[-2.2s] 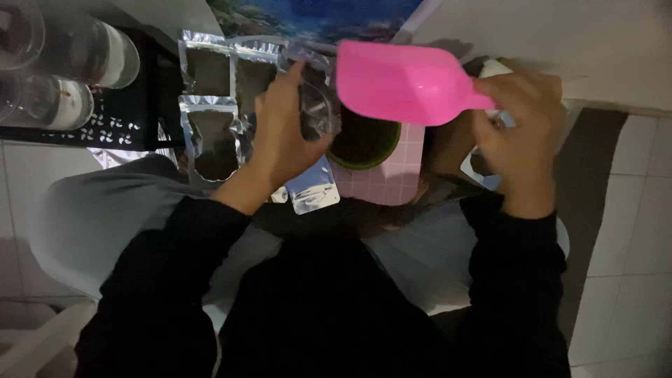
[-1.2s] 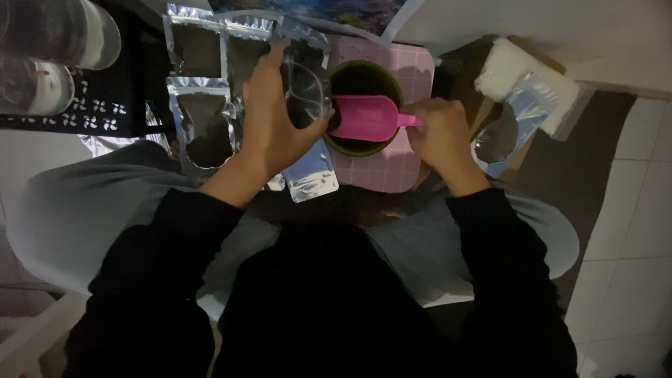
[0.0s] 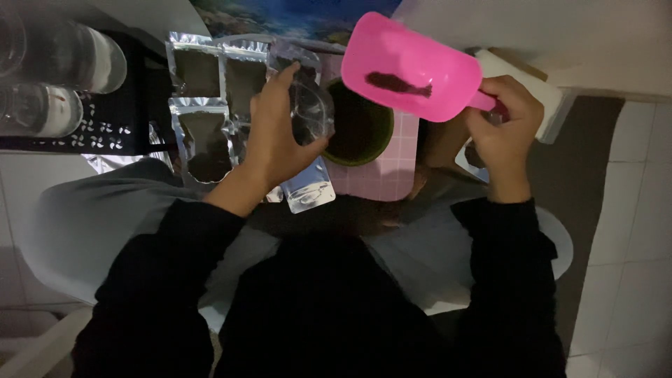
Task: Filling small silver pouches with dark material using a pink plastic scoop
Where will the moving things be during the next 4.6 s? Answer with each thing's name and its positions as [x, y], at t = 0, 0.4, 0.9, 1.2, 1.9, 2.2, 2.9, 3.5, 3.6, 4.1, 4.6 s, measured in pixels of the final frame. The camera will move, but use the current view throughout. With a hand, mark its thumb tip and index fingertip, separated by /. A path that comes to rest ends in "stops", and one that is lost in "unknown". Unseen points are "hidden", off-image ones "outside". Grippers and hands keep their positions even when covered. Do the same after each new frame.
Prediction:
pink plastic scoop: [413, 71] [393, 90] [374, 94] [370, 95] [367, 97] [369, 89] [365, 97] [371, 99] [383, 86] [379, 115] [356, 121]
open silver pouch: [310, 112] [309, 110] [310, 112] [308, 112] [308, 115] [309, 113] [309, 116] [311, 120] [309, 108] [282, 111] [279, 118]
left hand: [329, 133]/[296, 66] [334, 134]/[301, 64] [331, 128]/[313, 63] [331, 131]/[301, 63] [328, 127]/[297, 65] [328, 127]/[297, 62] [327, 133]/[296, 66] [329, 132]/[302, 69] [326, 131]/[293, 64] [313, 126]/[258, 64] [304, 136]/[258, 72]
right hand: [477, 103]/[467, 91] [473, 104]/[463, 100] [458, 102]/[438, 97] [458, 98]/[434, 96] [445, 99]/[427, 100] [451, 88]/[431, 93] [444, 93]/[420, 100] [444, 101]/[425, 103] [461, 95]/[445, 90] [434, 120]/[408, 103] [399, 133]/[384, 115]

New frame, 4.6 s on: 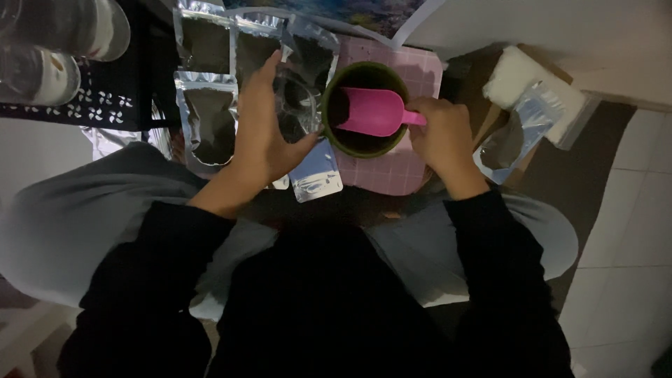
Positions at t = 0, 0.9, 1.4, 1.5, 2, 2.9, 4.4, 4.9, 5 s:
pink plastic scoop: [373, 111] [425, 96] [430, 95] [432, 86] [408, 93] [400, 101] [397, 106] [398, 101] [395, 108]
open silver pouch: [296, 104] [311, 106] [321, 109] [323, 109] [329, 111] [328, 116] stops
left hand: [320, 125]/[277, 52] [334, 125]/[295, 51] [346, 127]/[311, 51] [345, 130]/[314, 55] [345, 134]/[320, 58] [345, 137]/[322, 60] [342, 128]/[320, 57] stops
right hand: [417, 128]/[402, 108] [459, 130]/[475, 107] [498, 120]/[491, 104] [500, 116]/[495, 102] [492, 110]/[473, 104] [483, 113]/[464, 109] [489, 114]/[459, 116] [483, 109]/[462, 112] [482, 112]/[459, 116]

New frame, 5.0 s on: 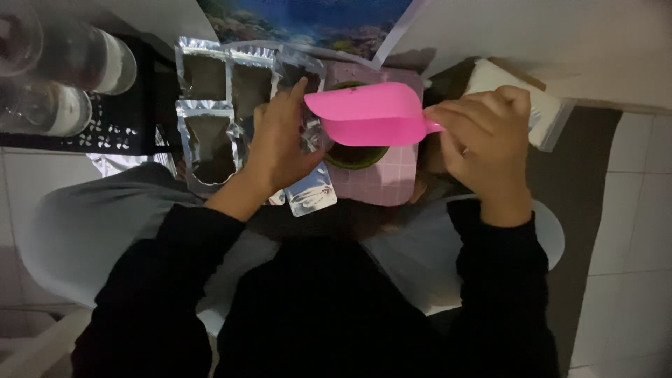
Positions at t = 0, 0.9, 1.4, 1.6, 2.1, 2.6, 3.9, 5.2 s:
pink plastic scoop: [371, 114] [389, 126] [373, 137] [364, 141] [369, 128] [382, 151] [399, 135] [388, 114]
open silver pouch: [312, 129] [277, 138] [283, 188] [280, 156] [274, 132] [295, 132] [317, 118] [322, 114]
left hand: [329, 140]/[304, 78] [312, 150]/[256, 108] [319, 194]/[249, 149] [315, 165]/[256, 115] [301, 142]/[251, 92] [314, 155]/[281, 92] [325, 147]/[320, 71] [339, 127]/[335, 64]
right hand: [448, 112]/[428, 117] [437, 132]/[433, 122] [405, 157]/[405, 135] [397, 161]/[387, 154] [399, 162]/[402, 148] [414, 190]/[420, 176] [465, 171]/[459, 162] [469, 140]/[457, 138]

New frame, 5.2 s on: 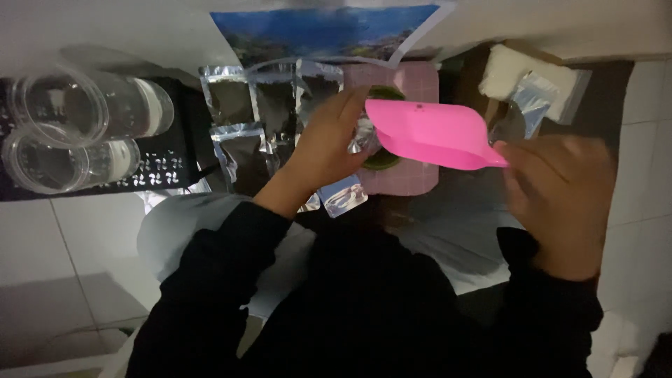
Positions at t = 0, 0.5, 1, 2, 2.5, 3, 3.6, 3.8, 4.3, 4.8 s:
pink plastic scoop: [430, 133] [454, 116] [409, 133] [405, 137] [420, 128] [431, 122] [423, 125] [422, 126] [417, 135] [420, 129]
open silver pouch: [362, 133] [364, 121] [334, 101] [329, 108] [336, 113] [353, 132] stops
left hand: [378, 142]/[372, 88] [373, 135]/[363, 74] [357, 118]/[319, 61] [353, 122]/[313, 67] [355, 130]/[319, 72] [362, 147]/[353, 87] stops
right hand: [510, 151]/[500, 152] [523, 147]/[524, 140] [451, 160]/[444, 151] [437, 169]/[440, 158] [450, 165]/[462, 154] [481, 152]/[486, 148] [488, 149]/[481, 147] [488, 150]/[481, 146] [486, 157]/[477, 148] [497, 150]/[481, 146]

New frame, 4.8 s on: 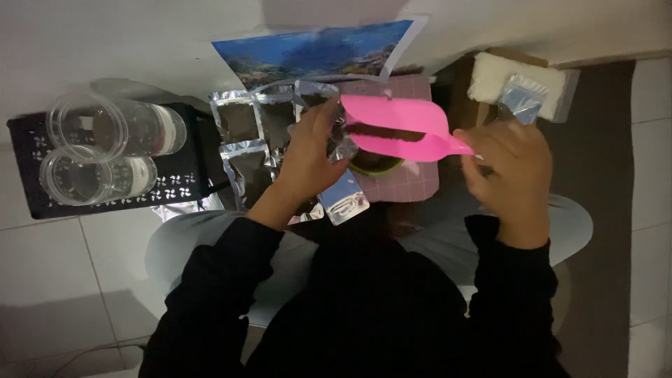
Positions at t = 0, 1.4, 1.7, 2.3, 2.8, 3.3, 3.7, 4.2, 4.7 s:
pink plastic scoop: [399, 128] [395, 134] [396, 135] [395, 139] [378, 137] [387, 138] [408, 141] [418, 127] [423, 121]
open silver pouch: [341, 138] [337, 143] [337, 143] [334, 131] [333, 128] [330, 127] [329, 127] [331, 129] [337, 133]
left hand: [350, 151]/[340, 97] [347, 154]/[340, 102] [348, 152]/[339, 101] [341, 147]/[325, 92] [340, 147]/[320, 94] [339, 144]/[319, 88] [338, 145]/[320, 89] [337, 144]/[321, 89] [342, 147]/[328, 96]
right hand: [473, 142]/[456, 139] [467, 146]/[453, 141] [466, 147]/[450, 139] [431, 154]/[430, 142] [410, 155]/[408, 143] [424, 160]/[425, 147] [441, 165]/[445, 153] [454, 152]/[464, 144] [470, 145]/[479, 139]

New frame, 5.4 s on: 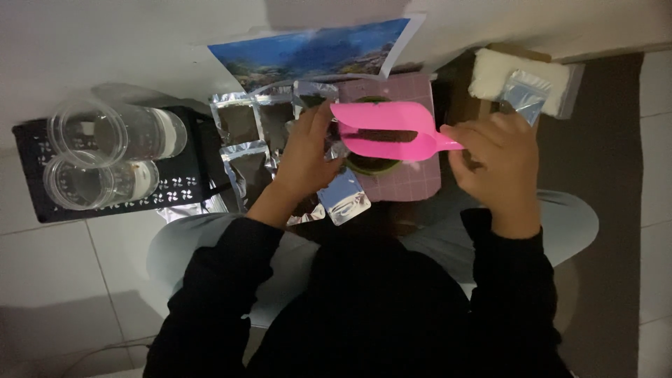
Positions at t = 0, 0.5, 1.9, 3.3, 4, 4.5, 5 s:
pink plastic scoop: [388, 130] [388, 133] [430, 115] [401, 140] [416, 114] [402, 122] [391, 122]
open silver pouch: [334, 140] [334, 142] [333, 128] [318, 125] [327, 130] [334, 133] [333, 139]
left hand: [343, 154]/[334, 100] [342, 155]/[335, 100] [337, 144]/[320, 93] [331, 140]/[305, 91] [337, 149]/[316, 96] [341, 157]/[329, 100] [345, 152]/[331, 98]
right hand: [452, 141]/[445, 137] [450, 141]/[446, 136] [483, 142]/[481, 123] [443, 165]/[439, 155] [451, 149]/[464, 135] [453, 135]/[453, 131] [456, 130]/[445, 132]

